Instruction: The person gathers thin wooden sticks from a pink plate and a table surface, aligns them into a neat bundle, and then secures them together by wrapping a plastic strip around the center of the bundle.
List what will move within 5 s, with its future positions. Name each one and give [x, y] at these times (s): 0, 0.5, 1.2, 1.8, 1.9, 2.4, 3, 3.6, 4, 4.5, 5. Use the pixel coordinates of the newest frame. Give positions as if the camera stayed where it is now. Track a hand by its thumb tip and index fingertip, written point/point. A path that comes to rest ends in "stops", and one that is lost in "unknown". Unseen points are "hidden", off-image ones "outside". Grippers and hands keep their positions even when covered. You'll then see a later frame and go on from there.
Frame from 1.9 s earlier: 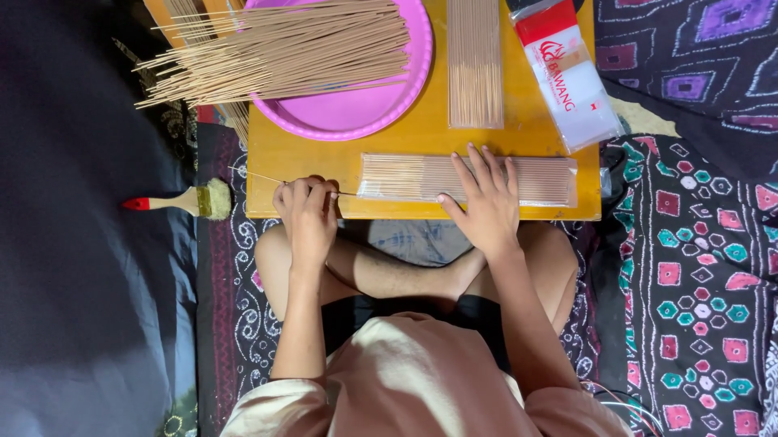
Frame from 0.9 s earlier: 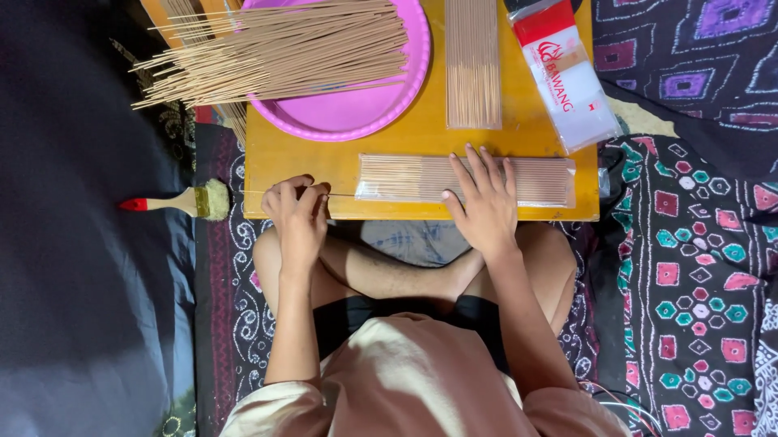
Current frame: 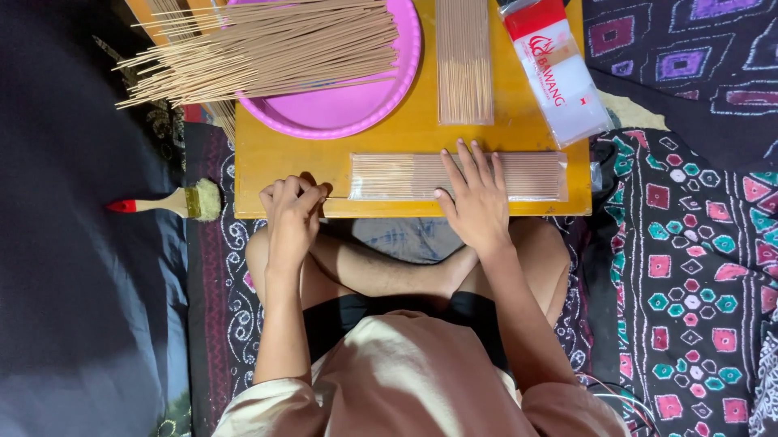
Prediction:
single thin wooden stick: [343, 198] [351, 199] [360, 199] [395, 199] hidden hidden hidden hidden hidden hidden hidden
left hand: [323, 195]/[326, 202] [317, 195]/[316, 199] [323, 195]/[322, 201] [359, 201]/[357, 203] [339, 202]/[330, 188] [380, 228]/[351, 189] [387, 223]/[353, 182] [369, 197]/[333, 154] [384, 201]/[338, 150] stops
right hand: [436, 187]/[442, 152] [432, 191]/[444, 149] [433, 189]/[446, 147] [431, 190]/[446, 149] [431, 189]/[446, 149] [431, 188]/[448, 147] [427, 195]/[448, 146] [541, 169]/[532, 146] [522, 176]/[516, 145] [513, 175]/[514, 145] [469, 173]/[484, 138]

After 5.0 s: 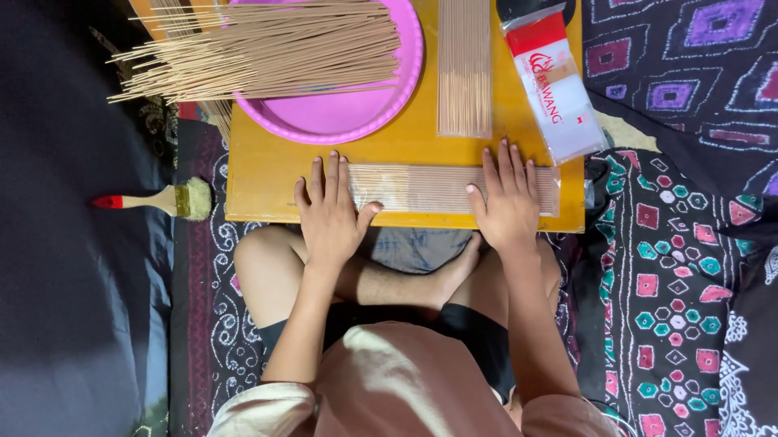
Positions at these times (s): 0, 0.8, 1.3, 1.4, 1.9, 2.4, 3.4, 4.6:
left hand: [385, 205]/[344, 157] [393, 213]/[349, 161] [451, 205]/[435, 158] [471, 211]/[464, 163] [471, 213]/[464, 164] [442, 212]/[431, 160] [430, 207]/[414, 163] [339, 186]/[334, 193]
right hand: [469, 183]/[484, 150] [468, 184]/[485, 149] [469, 183]/[481, 147] [469, 182]/[480, 147] [492, 184]/[488, 163] [475, 196]/[490, 159] [582, 196]/[572, 164] [459, 201]/[465, 170]

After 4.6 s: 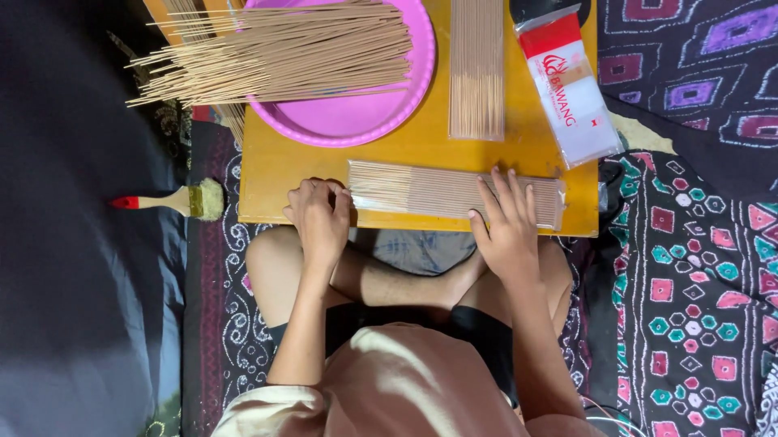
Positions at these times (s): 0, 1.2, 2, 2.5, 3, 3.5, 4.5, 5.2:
left hand: [348, 193]/[343, 200] [391, 222]/[357, 159] [395, 225]/[358, 162] [379, 223]/[350, 166] [380, 222]/[350, 166] [374, 213]/[349, 167] [371, 209]/[351, 169] [521, 232]/[510, 181]
right hand: [471, 210]/[477, 178] [459, 208]/[478, 166] [396, 214]/[418, 164] [396, 213]/[416, 162] [375, 213]/[397, 159] [499, 186]/[504, 155] [485, 218]/[516, 164] [496, 208]/[516, 164]

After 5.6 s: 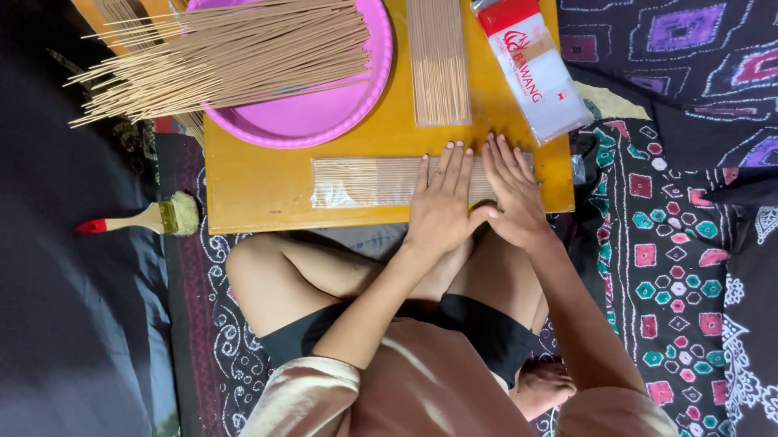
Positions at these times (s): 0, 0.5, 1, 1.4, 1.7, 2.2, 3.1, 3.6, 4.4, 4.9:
left hand: [501, 215]/[470, 151] [509, 215]/[485, 156] [475, 216]/[443, 149] [430, 213]/[392, 153] [403, 213]/[358, 156] [360, 204]/[309, 165] [444, 203]/[412, 141] [377, 193]/[341, 145] [474, 205]/[461, 155] [409, 196]/[390, 143]
right hand: [485, 198]/[484, 143] [505, 184]/[514, 129] [463, 198]/[480, 142] [461, 202]/[480, 146] stops

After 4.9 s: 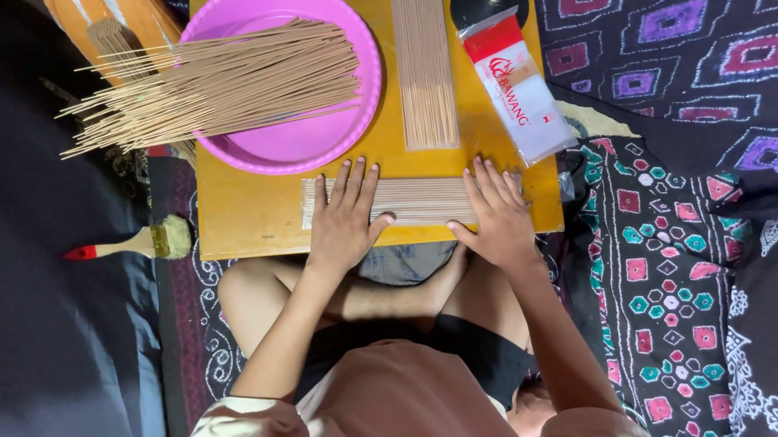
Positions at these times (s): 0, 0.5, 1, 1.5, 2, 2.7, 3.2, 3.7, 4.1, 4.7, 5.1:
clear plastic packet of sticks: [412, 202] [415, 200] [410, 197] [409, 196] [408, 197] [407, 197] [407, 190] [414, 182] [411, 171] [382, 148] [378, 155]
left hand: [396, 217]/[375, 166] [345, 214]/[319, 171] [344, 212]/[318, 173] [345, 211]/[318, 174] [345, 212]/[317, 174] [344, 211]/[318, 174] [344, 212]/[318, 177] [343, 213]/[316, 177] [344, 213]/[314, 176] [338, 214]/[300, 178] [287, 231]/[281, 194]
right hand: [449, 223]/[464, 169] [452, 217]/[457, 175] [504, 190]/[512, 179] [511, 198]/[519, 195] [519, 200]/[521, 197] [510, 205]/[513, 184] [514, 185]/[532, 148] [516, 165]/[538, 129] [516, 139]/[533, 102] [474, 91]/[472, 57] [408, 142]/[421, 105]

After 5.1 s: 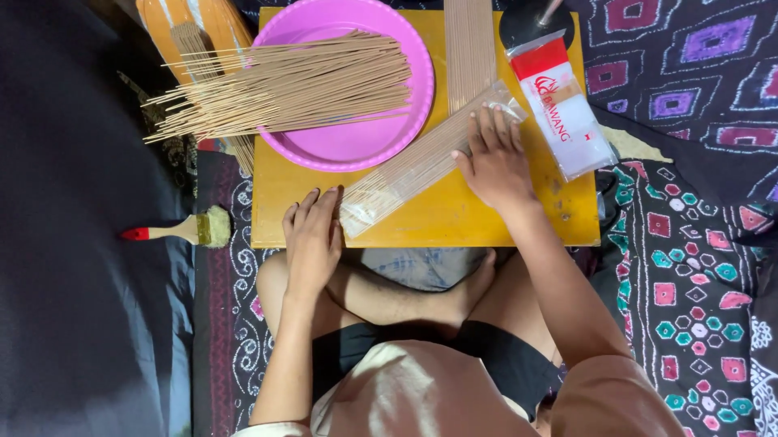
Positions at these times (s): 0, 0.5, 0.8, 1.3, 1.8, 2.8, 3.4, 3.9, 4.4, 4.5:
clear plastic packet of sticks: [429, 160] [448, 163] [455, 157] [466, 157] [467, 145] [466, 145] [467, 138] [475, 125] [483, 102] [484, 97]
left hand: [337, 224]/[337, 189] [373, 236]/[377, 213] [398, 242]/[401, 223] [437, 255]/[443, 233] [438, 248]/[443, 217] [449, 242]/[448, 223] [450, 240]/[456, 199] [461, 223]/[470, 185] [471, 200]/[482, 161] [470, 193]/[481, 156]
right hand: [458, 151]/[473, 118] [480, 145]/[489, 108] [465, 150]/[481, 120] [476, 143]/[479, 112] [454, 263]/[460, 206] [454, 246]/[455, 213] [456, 240]/[464, 203] [465, 225]/[478, 190] [477, 198]/[489, 166] [476, 193]/[489, 161]

